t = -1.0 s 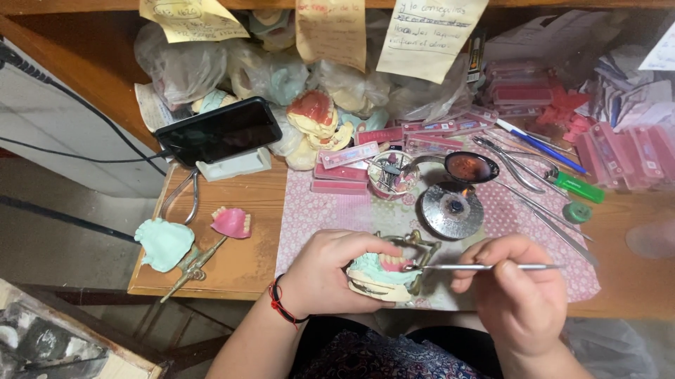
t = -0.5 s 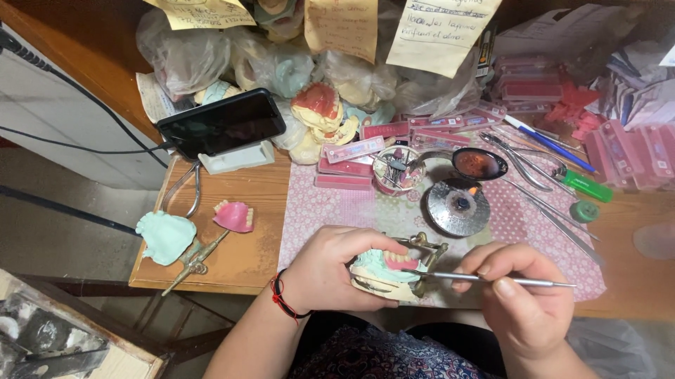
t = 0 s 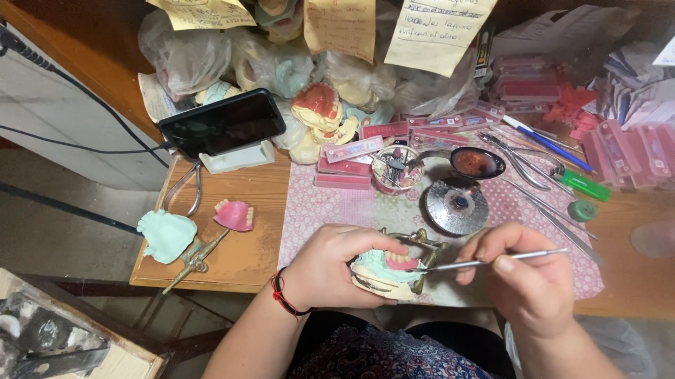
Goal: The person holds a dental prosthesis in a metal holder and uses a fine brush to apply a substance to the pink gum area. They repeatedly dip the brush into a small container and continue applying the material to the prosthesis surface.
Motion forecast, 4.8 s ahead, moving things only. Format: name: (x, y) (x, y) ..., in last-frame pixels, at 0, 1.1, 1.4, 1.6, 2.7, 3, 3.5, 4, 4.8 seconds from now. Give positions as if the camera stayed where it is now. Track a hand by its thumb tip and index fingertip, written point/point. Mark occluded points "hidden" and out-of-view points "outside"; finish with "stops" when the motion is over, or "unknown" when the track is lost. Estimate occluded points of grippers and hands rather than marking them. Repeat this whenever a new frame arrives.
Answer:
denture model in metal articulator: (390, 267) (390, 267) (391, 267) (391, 265) (404, 264) (375, 241) (385, 241) (387, 247) (390, 255)
thin metal wax spatula: (493, 260) (502, 246) (509, 245) (542, 245) (479, 266) (529, 248) (552, 231) (557, 211) (507, 299)
left hand: (393, 293)/(405, 254) (390, 288)/(405, 256) (394, 288)/(405, 254) (397, 288)/(404, 249) (404, 327)/(392, 249) (392, 297)/(363, 244) (401, 297)/(373, 240) (405, 303)/(378, 247) (405, 316)/(380, 230)
right hand: (495, 260)/(485, 263) (500, 246)/(492, 247) (504, 246)/(495, 250) (543, 253)/(508, 232) (434, 328)/(465, 286) (524, 250)/(516, 219) (565, 225)/(537, 215) (571, 211)/(556, 205) (514, 309)/(502, 296)

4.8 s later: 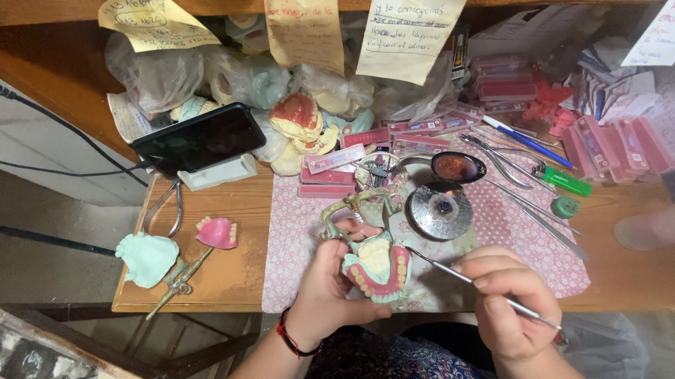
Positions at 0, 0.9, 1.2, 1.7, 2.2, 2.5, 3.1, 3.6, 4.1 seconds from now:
denture model in metal articulator: (372, 253) (365, 245) (364, 245) (365, 244) (376, 254) (383, 263) (379, 260) (364, 251) (359, 246)
thin metal wax spatula: (485, 288) (473, 280) (470, 277) (504, 223) (511, 226) (489, 267) (484, 269) (484, 269) (527, 186)
left hand: (388, 312)/(362, 228) (375, 303)/(357, 227) (376, 304)/(358, 227) (375, 303)/(355, 226) (389, 307)/(367, 245) (384, 304)/(367, 238) (382, 306)/(368, 240) (380, 309)/(356, 235) (371, 308)/(346, 238)
right hand: (491, 298)/(480, 286) (493, 289)/(475, 279) (489, 288)/(472, 277) (524, 226)/(511, 222) (519, 222)/(507, 220) (514, 272)/(495, 262) (498, 275)/(484, 267) (509, 275)/(485, 267) (540, 182)/(523, 177)

